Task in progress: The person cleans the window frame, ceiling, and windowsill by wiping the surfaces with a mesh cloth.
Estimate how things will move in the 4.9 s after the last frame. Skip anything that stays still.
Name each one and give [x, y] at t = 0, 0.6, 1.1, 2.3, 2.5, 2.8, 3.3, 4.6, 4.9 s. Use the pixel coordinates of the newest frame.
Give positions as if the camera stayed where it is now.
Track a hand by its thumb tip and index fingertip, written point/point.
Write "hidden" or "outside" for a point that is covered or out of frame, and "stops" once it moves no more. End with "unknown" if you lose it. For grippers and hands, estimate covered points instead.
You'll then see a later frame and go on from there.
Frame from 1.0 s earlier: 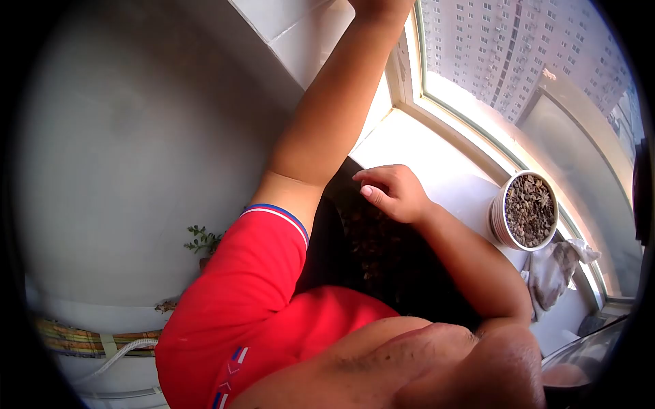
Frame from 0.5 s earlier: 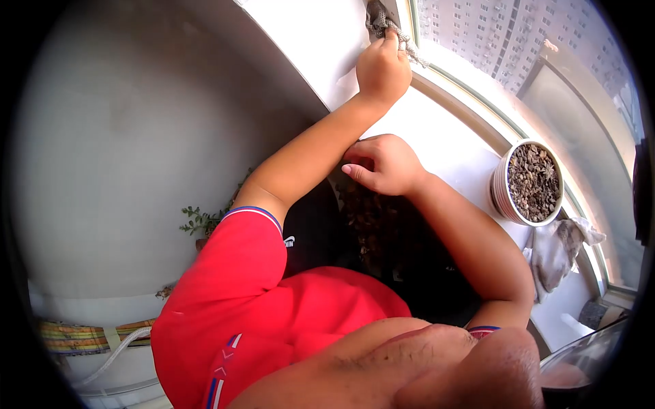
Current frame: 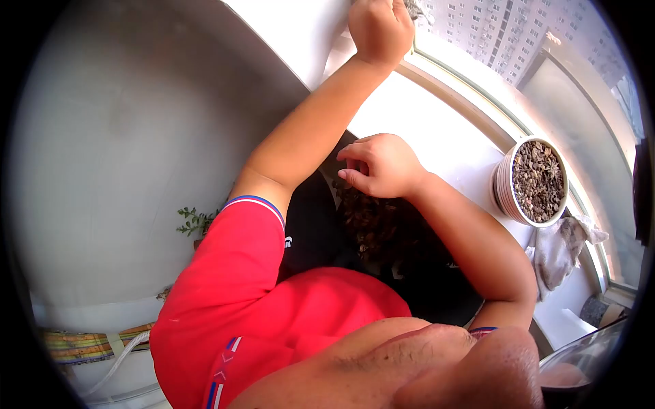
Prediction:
gray mesh cloth: [413, 9] outside outside [411, 3] [395, 2] [372, 3] outside [391, 48] [380, 44]
left hand: outside outside outside outside outside outside [408, 11]/outside [401, 65]/[403, 58] [383, 59]/[395, 53]
right hand: [347, 175]/[345, 165] [350, 167]/[345, 154] [347, 173]/[345, 161] [352, 163]/[350, 153] [349, 167]/[351, 160] [350, 169]/[347, 160] [351, 168]/[353, 162] [396, 110]/[395, 106] [411, 89]/[420, 74]

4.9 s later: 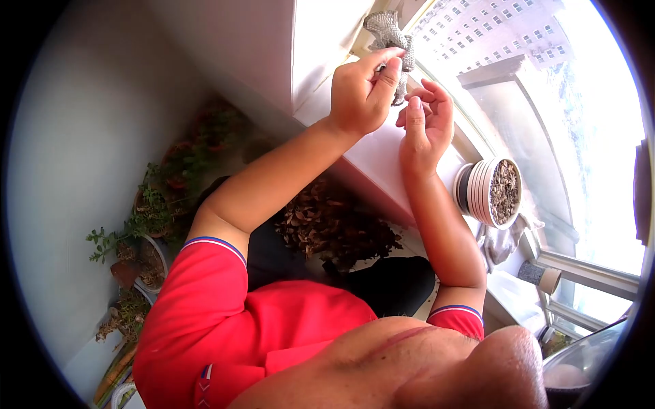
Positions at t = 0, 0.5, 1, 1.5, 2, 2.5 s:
gray mesh cloth: [390, 39] [377, 47] [423, 29] [429, 46] [385, 81] [397, 58]
left hand: [394, 60]/[400, 54] [389, 59]/[396, 45] [189, 27]/[150, 4] [226, 12]/outside [219, 17]/outside [219, 16]/outside
right hand: [410, 99]/[420, 83] [393, 79]/[397, 83] outside/[445, 7] outside/[441, 17] [387, 26]/[403, 54] [418, 8]/[408, 24]

